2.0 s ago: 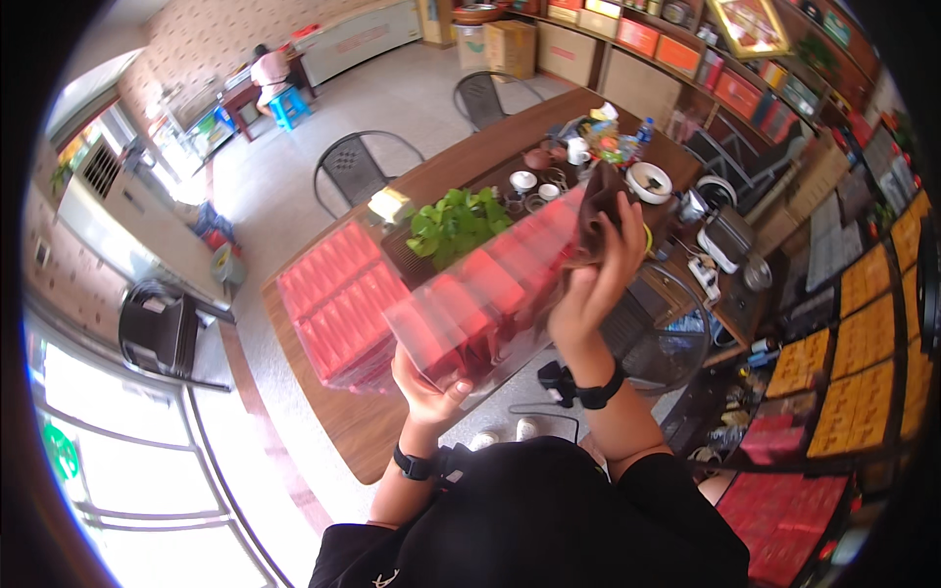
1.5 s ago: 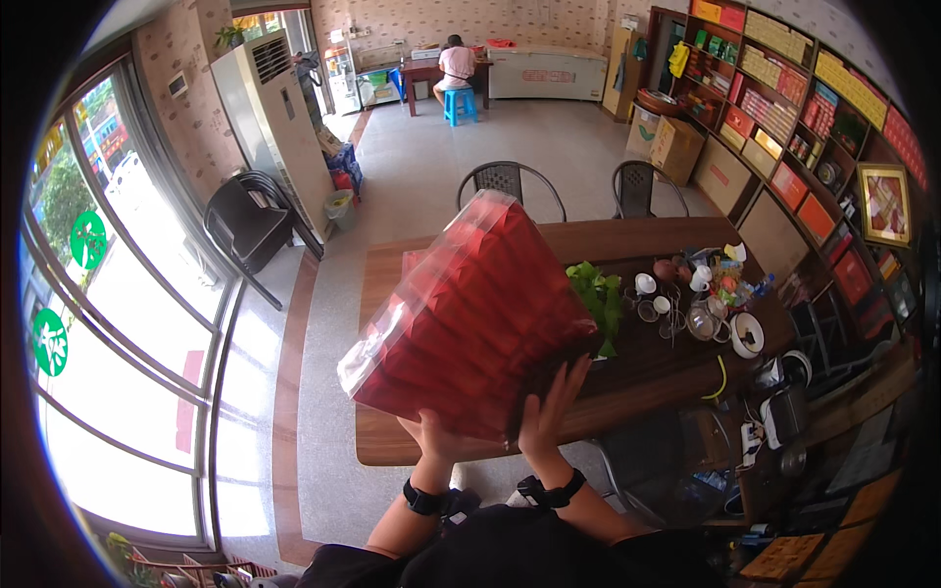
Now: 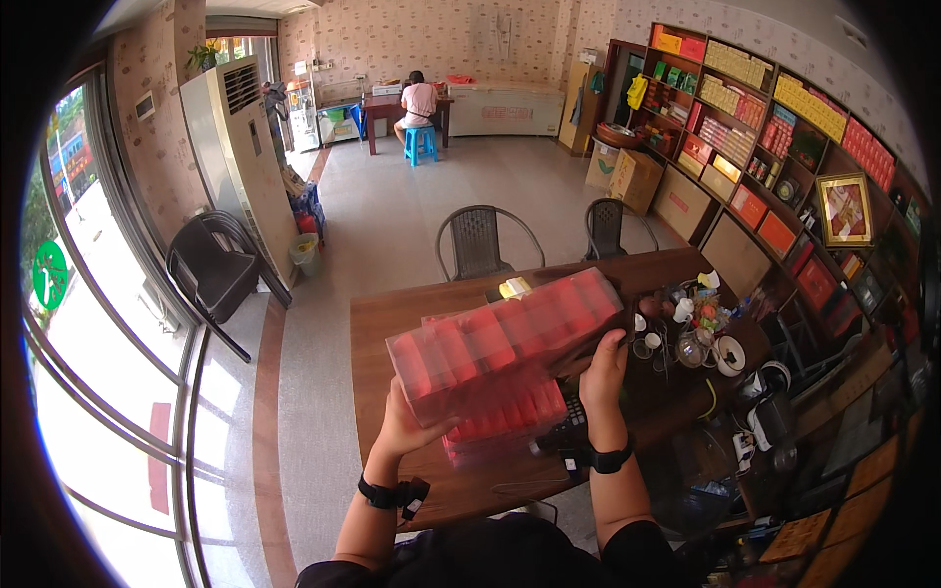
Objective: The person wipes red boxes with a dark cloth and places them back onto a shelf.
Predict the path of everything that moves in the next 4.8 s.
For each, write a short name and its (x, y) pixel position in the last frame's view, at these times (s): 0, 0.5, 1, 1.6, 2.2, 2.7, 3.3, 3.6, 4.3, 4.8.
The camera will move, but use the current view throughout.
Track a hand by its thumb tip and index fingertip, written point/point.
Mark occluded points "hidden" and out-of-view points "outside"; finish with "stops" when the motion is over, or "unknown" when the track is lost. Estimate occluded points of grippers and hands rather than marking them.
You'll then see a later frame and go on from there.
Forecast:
red box in clear plastic: (503, 350) (520, 348) (492, 362) (490, 355) (544, 348) (519, 366) (498, 376) (483, 372) (504, 378) (517, 344)
dark brown cloth: (591, 356) (593, 329) (570, 287) (563, 302) (615, 366) (565, 418) (538, 377) (497, 387) (595, 345) (615, 344)
left hand: (453, 421)/(428, 373) (487, 425)/(453, 383) (482, 428)/(450, 377) (493, 402)/(439, 337) (501, 418)/(449, 324) (440, 389)/(450, 370) (443, 405)/(440, 386) (419, 403)/(421, 388) (457, 405)/(441, 390) (469, 423)/(437, 375)
right hand: (605, 333)/(589, 323) (575, 359)/(604, 307) (523, 352)/(533, 294) (518, 367)/(530, 299) (598, 353)/(586, 333) (554, 437)/(537, 429) (505, 396)/(515, 340) (454, 415)/(464, 352) (584, 342)/(590, 343) (629, 313)/(621, 308)

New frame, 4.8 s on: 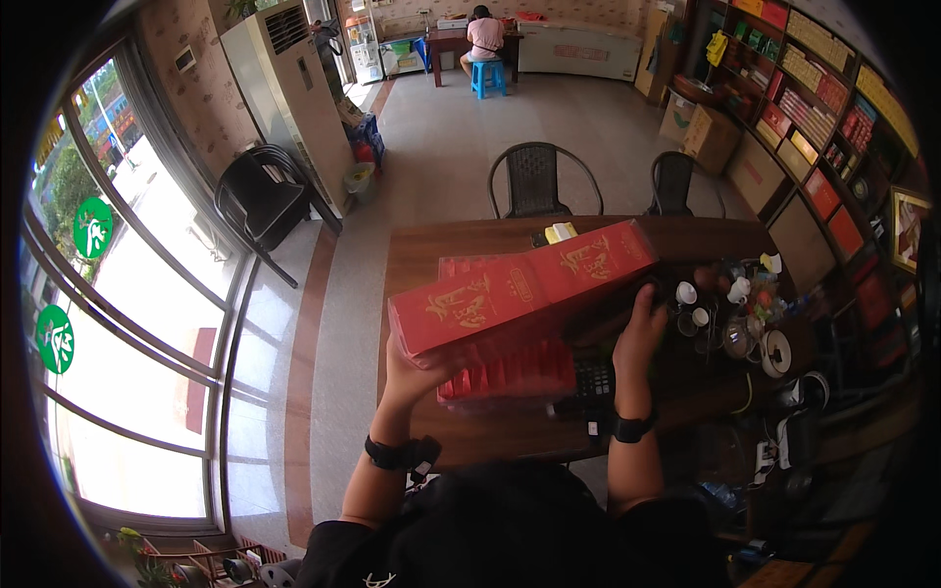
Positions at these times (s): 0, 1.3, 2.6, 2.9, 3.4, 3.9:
red box in clear plastic: (522, 294) (507, 289) (502, 303) (524, 269) (522, 290) (554, 285)
dark brown cloth: (625, 312) (504, 335) (539, 312) (532, 299) (572, 252) (635, 252)
left hand: (463, 363)/(441, 314) (436, 327)/(440, 309) (439, 331)/(455, 319) (452, 302)/(477, 294) (479, 313)/(484, 306) (495, 309)/(501, 308)
right hand: (645, 284)/(640, 275) (468, 366)/(479, 308) (502, 343)/(509, 297) (495, 333)/(490, 287) (562, 267)/(569, 229) (627, 264)/(618, 261)

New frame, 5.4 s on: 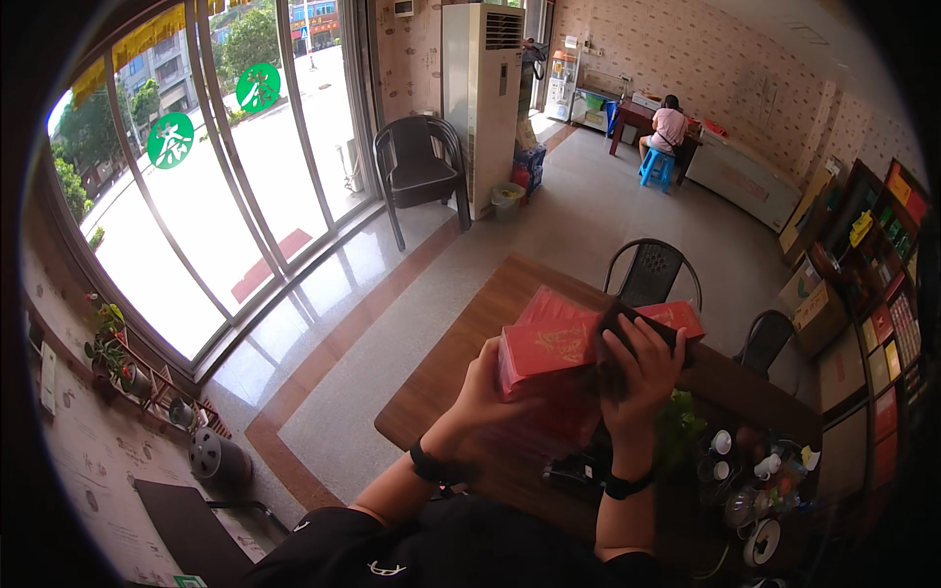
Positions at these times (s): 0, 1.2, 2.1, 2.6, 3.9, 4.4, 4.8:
red box in clear plastic: (581, 360) (586, 353) (561, 415) (588, 328) (412, 270) (441, 340) (445, 334)
dark brown cloth: (629, 350) (575, 367) (629, 408) (675, 415) (489, 353) (490, 348) (492, 337)
left hand: (537, 402)/(515, 338) (538, 408)/(518, 348) (554, 420)/(568, 371) (503, 392)/(498, 289) (373, 254)/(383, 249) (415, 320)/(416, 315) (427, 314)/(433, 312)
right hand: (604, 359)/(616, 327) (546, 390)/(557, 354) (603, 434)/(626, 367) (761, 353)/(727, 341) (463, 367)/(469, 335) (463, 362)/(473, 335) (466, 343)/(477, 324)

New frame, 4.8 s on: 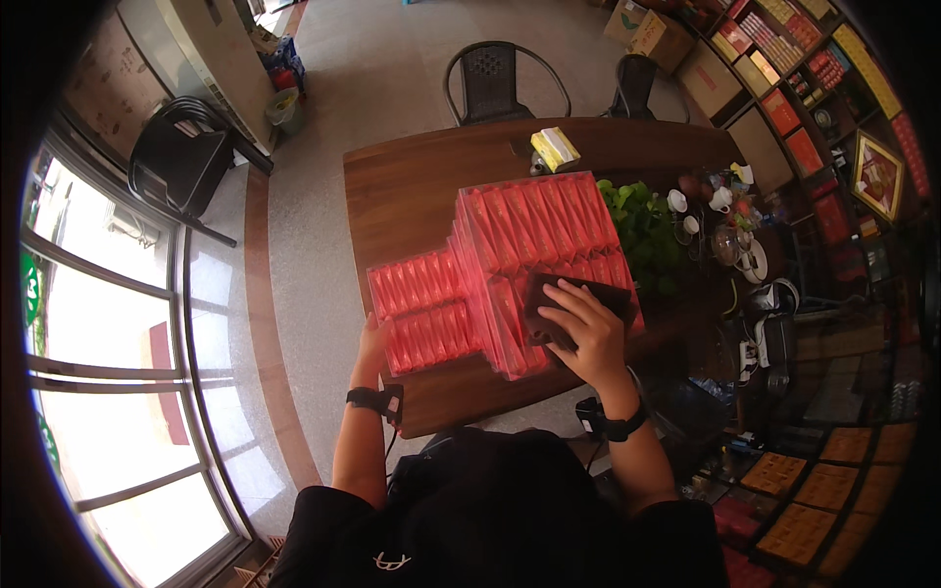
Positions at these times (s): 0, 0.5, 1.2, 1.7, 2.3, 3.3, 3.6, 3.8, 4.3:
red box in clear plastic: (423, 310) (466, 350) stops
dark brown cloth: (576, 310) (588, 369) (685, 579) outside outside outside outside outside outside
left hand: (393, 314)/(390, 303) (561, 287)/(564, 253) (679, 580)/(685, 578) (660, 585)/(661, 584) outside outside outside (602, 583)/(617, 576) (675, 563)/(683, 547)
right hand: (547, 339)/(546, 311) (589, 366)/(600, 340) (672, 585)/(682, 578) outside outside outside outside outside (630, 580)/(656, 580)

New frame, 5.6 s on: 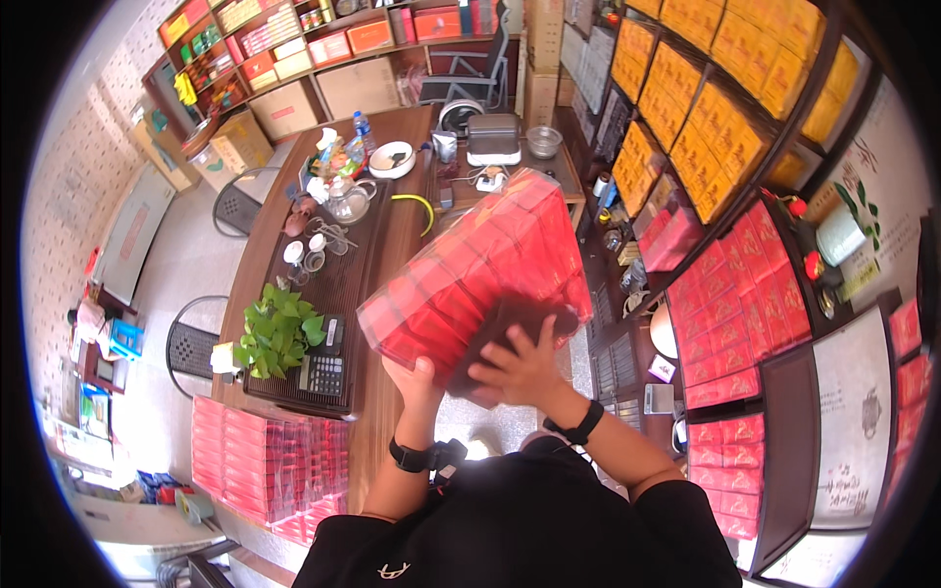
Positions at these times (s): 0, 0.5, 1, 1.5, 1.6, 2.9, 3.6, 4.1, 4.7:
red box in clear plastic: (478, 279) (410, 243) (388, 244) (380, 277) (374, 285) (332, 412) (309, 490) (277, 540) (273, 521)
dark brown cloth: (507, 345) (504, 229) (461, 315) (485, 303) (490, 335) (363, 424) (395, 432) (346, 457) (330, 410)
left hand: (421, 359)/(396, 308) (355, 355)/(352, 324) (360, 400)/(344, 365) (349, 421)/(328, 373) (343, 420)/(326, 369) (369, 457)/(342, 416) (359, 518)/(338, 489) (333, 545)/(313, 513) (370, 567)/(361, 534)
right hand: (470, 384)/(465, 349) (488, 236)/(493, 191) (473, 368)/(441, 349) (461, 274)/(441, 280) (466, 293)/(442, 311) (402, 476)/(353, 466) (432, 461)/(392, 473) (376, 474)/(345, 491) (369, 434)/(329, 447)

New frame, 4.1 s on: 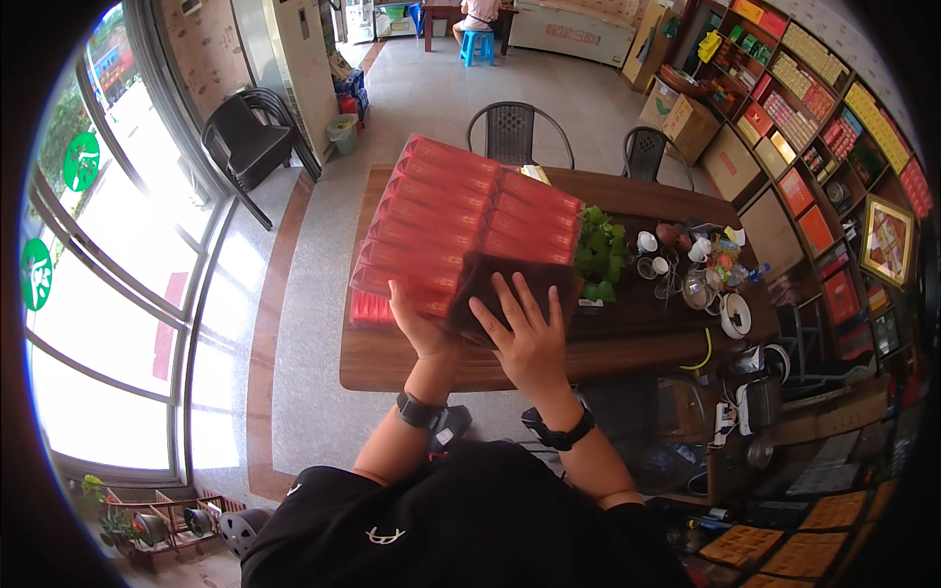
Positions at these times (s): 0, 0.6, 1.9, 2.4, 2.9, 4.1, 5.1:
red box in clear plastic: (468, 235) (485, 250) (462, 260) (485, 239) (489, 235) (531, 230) (492, 240)
dark brown cloth: (512, 300) (564, 281) (527, 249) (502, 221) (589, 218) (647, 230) (485, 271)
left hand: (388, 280)/(419, 254) (364, 323)/(399, 309) (409, 294)/(381, 278) (407, 268)/(400, 249) (424, 265)/(372, 221) (485, 284)/(489, 248) (426, 318)/(439, 311)
right hand: (491, 332)/(470, 300) (536, 322)/(527, 282) (559, 239)/(567, 200) (467, 261)/(466, 212) (595, 196)/(587, 195) (659, 221)/(651, 207) (453, 333)/(445, 279)

